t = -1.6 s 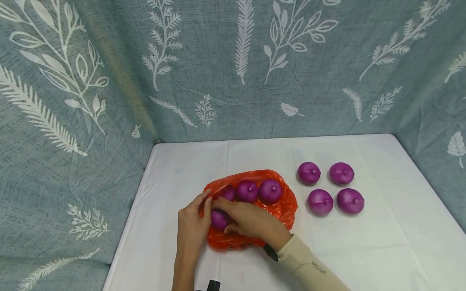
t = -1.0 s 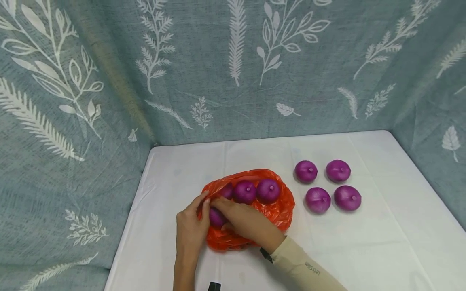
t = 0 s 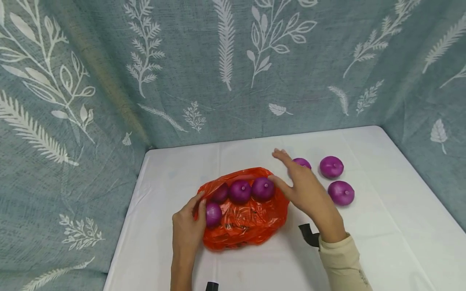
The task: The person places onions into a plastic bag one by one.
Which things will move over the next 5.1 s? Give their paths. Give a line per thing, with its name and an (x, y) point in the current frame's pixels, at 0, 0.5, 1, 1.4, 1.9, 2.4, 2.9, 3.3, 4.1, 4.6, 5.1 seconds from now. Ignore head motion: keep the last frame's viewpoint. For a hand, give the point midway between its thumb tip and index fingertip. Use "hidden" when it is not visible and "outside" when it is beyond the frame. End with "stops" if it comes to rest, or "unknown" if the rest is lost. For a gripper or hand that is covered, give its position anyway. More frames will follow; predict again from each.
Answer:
purple onion: (341, 193) (341, 193) (341, 193) (341, 193) (340, 194) (340, 192) (340, 193) (341, 187) (341, 175) (321, 165) (295, 167)
right hand: (261, 165) (321, 152) (343, 168) (338, 181) (330, 189) stops

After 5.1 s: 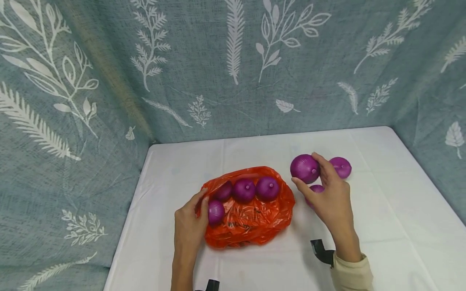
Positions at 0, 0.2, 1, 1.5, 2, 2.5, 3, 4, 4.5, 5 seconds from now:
purple onion: (305, 169) (290, 172) (243, 195) (235, 206) (234, 211) (233, 212) (238, 212) stops
right hand: (291, 167) (277, 170) (229, 193) (223, 203) (221, 208) (222, 209) (226, 205) (305, 165) (321, 180) (310, 189)

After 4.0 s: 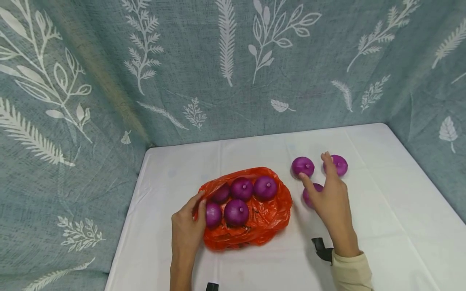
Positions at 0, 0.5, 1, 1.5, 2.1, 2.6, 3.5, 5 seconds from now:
purple onion: (313, 196) (313, 196) (313, 196) (315, 194) (314, 194) (314, 194) (293, 177) (255, 207)
right hand: (300, 164) (317, 178) (306, 188) (303, 190) (302, 190) (302, 191) (280, 176) (244, 206)

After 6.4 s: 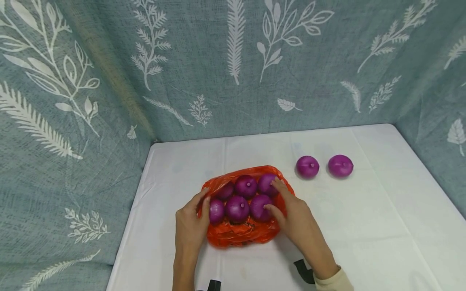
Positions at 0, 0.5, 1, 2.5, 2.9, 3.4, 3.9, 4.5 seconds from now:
purple onion: (340, 167) (340, 167) (340, 167) (340, 165) (340, 164) (340, 164) (344, 160) (343, 151)
right hand: (260, 192) (289, 177) (324, 162) (329, 161) (329, 161) (329, 161) (333, 157) (332, 147)

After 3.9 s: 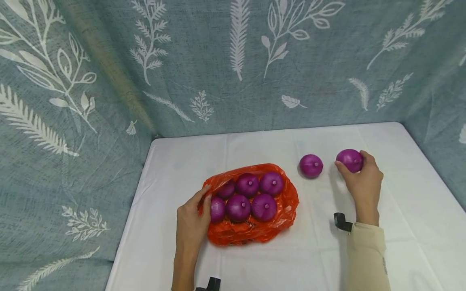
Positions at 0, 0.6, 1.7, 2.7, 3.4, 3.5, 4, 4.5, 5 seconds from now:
purple onion: (349, 161) (349, 152) (295, 161) (228, 220) (226, 232) stops
right hand: (338, 157) (338, 147) (282, 161) (213, 218) (211, 229) (211, 231) (213, 235) (215, 230) (229, 204)

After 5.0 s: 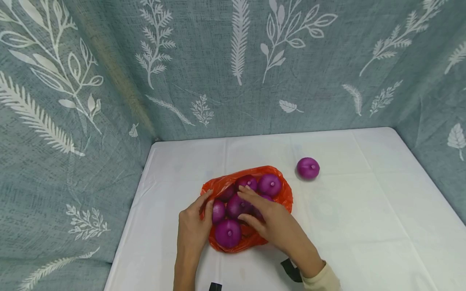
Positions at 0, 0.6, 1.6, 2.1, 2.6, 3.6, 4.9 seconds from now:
purple onion: (308, 168) (308, 168) (307, 169) (307, 168) (307, 169) (307, 158) (251, 216)
right hand: (229, 204) (286, 156) (297, 164) (297, 166) (296, 166) (296, 157) (237, 215)

